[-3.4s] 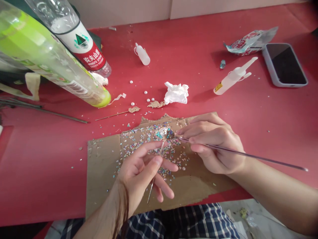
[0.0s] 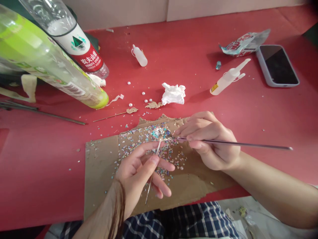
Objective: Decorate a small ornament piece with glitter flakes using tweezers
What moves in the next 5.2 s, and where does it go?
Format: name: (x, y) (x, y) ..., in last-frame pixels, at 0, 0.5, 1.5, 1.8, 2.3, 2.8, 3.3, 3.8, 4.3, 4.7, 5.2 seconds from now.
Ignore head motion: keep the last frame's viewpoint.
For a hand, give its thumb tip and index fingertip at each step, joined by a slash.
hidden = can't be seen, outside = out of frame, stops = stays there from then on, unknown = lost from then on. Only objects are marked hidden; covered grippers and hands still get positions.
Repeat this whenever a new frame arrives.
purple tweezers: (230, 143) (231, 145) (231, 145) (231, 142) (232, 128) (224, 148) (225, 151) (228, 147) (230, 135) (228, 110) (220, 110)
glitter-decorated metal hairpin: (156, 158) (156, 158) (156, 158) (156, 159) (152, 157) (154, 158) (154, 159) (154, 159) (153, 158) (135, 131) (133, 131)
left hand: (161, 152)/(164, 145) (162, 152)/(164, 145) (162, 152)/(165, 145) (164, 151)/(164, 145) (162, 149)/(159, 142) (162, 149)/(160, 142) (161, 151)/(161, 144) (162, 150)/(162, 143) (160, 150)/(160, 143) (138, 146)/(141, 136) (134, 145)/(139, 136)
right hand: (190, 144)/(192, 149) (189, 147)/(191, 150) (188, 147)/(190, 150) (191, 145)/(191, 149) (197, 131)/(198, 136) (186, 144)/(188, 147) (184, 144)/(186, 148) (188, 144)/(189, 146) (192, 136)/(194, 140) (204, 110)/(202, 118) (198, 110)/(193, 119)

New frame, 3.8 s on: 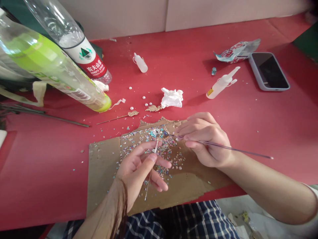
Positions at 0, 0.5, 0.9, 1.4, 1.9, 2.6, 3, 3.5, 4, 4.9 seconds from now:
purple tweezers: (220, 145) (221, 135) (219, 113) (213, 113) (213, 113) (210, 113) (210, 110) (202, 96) (193, 95) (191, 97)
glitter-decorated metal hairpin: (154, 159) (153, 158) (136, 133) (134, 133) (136, 136) hidden hidden hidden hidden hidden
crumpled white tissue: (172, 98) (172, 98) (172, 98) (172, 98) (172, 98) (172, 98) (172, 98) (179, 94) (180, 97) (176, 101)
left hand: (161, 150)/(161, 144) (159, 150)/(160, 144) (139, 146)/(142, 138) (135, 146)/(139, 137) (138, 146)/(142, 143) (146, 148)/(149, 148) (147, 149)/(148, 148) (161, 107)/(168, 101) (170, 101)/(166, 101) (170, 106)/(169, 105)
right hand: (185, 144)/(186, 146) (188, 136)/(190, 140) (198, 112)/(197, 120) (193, 113)/(190, 121) (192, 113)/(188, 121) (190, 113)/(187, 122) (190, 109)/(188, 118) (190, 96)/(189, 104) (184, 96)/(185, 103) (182, 98)/(184, 105)

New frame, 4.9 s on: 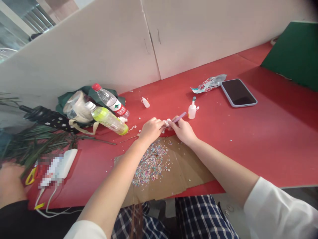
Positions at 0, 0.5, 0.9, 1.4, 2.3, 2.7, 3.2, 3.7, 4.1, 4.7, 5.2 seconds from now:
purple tweezers: (175, 120) (175, 120) (176, 122) (175, 126) (176, 125) (176, 127) (175, 127) (174, 126) (174, 126) (178, 123) (178, 123)
left hand: (165, 127)/(165, 127) (162, 127)/(163, 127) (158, 124)/(161, 123) (160, 127)/(160, 129) (157, 125)/(159, 126) (160, 125)/(158, 131) (159, 126)/(157, 131) (160, 123)/(158, 128) (157, 122)/(157, 126) (155, 125)/(155, 126) (163, 123)/(163, 122)
right hand: (169, 122)/(171, 126) (169, 122)/(171, 126) (168, 123)/(168, 125) (167, 127)/(166, 129) (168, 126)/(166, 127) (167, 127)/(164, 128) (166, 127)/(163, 127) (167, 126)/(163, 126) (166, 125)/(162, 125) (169, 122)/(166, 122) (168, 124)/(165, 123)

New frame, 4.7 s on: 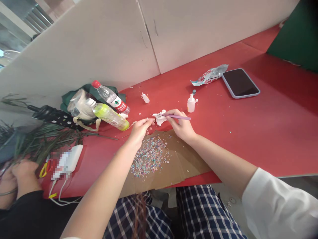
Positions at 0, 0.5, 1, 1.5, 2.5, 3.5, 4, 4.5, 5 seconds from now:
purple tweezers: (176, 117) (176, 117) (173, 116) (171, 130) (171, 138) (169, 144) (169, 145) (166, 151) (166, 148)
left hand: (154, 119)/(154, 121) (161, 117)/(161, 117) (146, 134)/(147, 137) (150, 149)/(152, 151) (152, 144)/(151, 146) (149, 142)/(147, 146) stops
right hand: (167, 116)/(163, 116) (166, 117)/(163, 118) (167, 118)/(166, 120) (160, 136)/(161, 137) (162, 145)/(164, 147) (159, 148)/(161, 151) (159, 149)/(161, 151) (156, 154)/(157, 156) (157, 154)/(159, 156)

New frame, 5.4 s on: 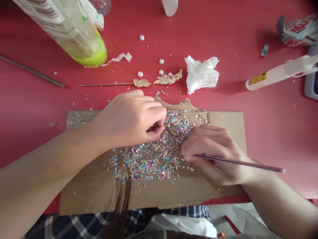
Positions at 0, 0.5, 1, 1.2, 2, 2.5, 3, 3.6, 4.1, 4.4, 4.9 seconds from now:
purple tweezers: (230, 161) (254, 151) (261, 152) (265, 152) (264, 154) (228, 128) (235, 140) (235, 145) (237, 151) (220, 183) (230, 169)
left hand: (159, 119)/(150, 129) (165, 121)/(152, 129) (178, 142)/(173, 140) (178, 141)/(171, 140) (179, 142)/(173, 144) (171, 136)/(166, 140) (174, 143)/(162, 141) (174, 143)/(161, 141) (175, 141)/(162, 138) (176, 138)/(161, 137) (176, 137)/(160, 136)
right hand: (184, 156)/(188, 161) (194, 151)/(198, 160) (201, 150)/(203, 159) (201, 149)/(205, 158) (201, 151)/(201, 152) (197, 140)/(195, 142) (198, 144)/(198, 147) (197, 146)/(198, 154) (189, 154)/(192, 155) (180, 177)/(178, 179) (187, 163)/(187, 169)

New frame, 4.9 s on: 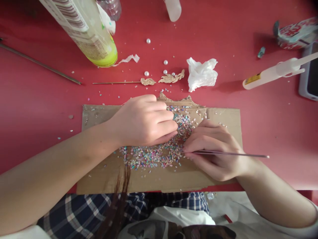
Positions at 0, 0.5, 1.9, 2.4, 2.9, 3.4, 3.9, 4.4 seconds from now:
purple tweezers: (224, 153) (219, 152) (220, 160) (221, 156) (220, 154) (217, 149) (248, 152) hidden
left hand: (178, 129)/(163, 129) (179, 130)/(166, 128) (177, 132)/(165, 129) (177, 130)/(163, 130) (177, 131)/(164, 129) (178, 130)/(163, 129) (179, 128)/(167, 127) (176, 123)/(169, 125)
right hand: (187, 150)/(187, 156) (184, 148)/(185, 153) (186, 151)/(184, 158) (186, 150)/(186, 157) (185, 149)/(185, 157) (184, 147)/(184, 155) (202, 148)/(192, 155) unknown

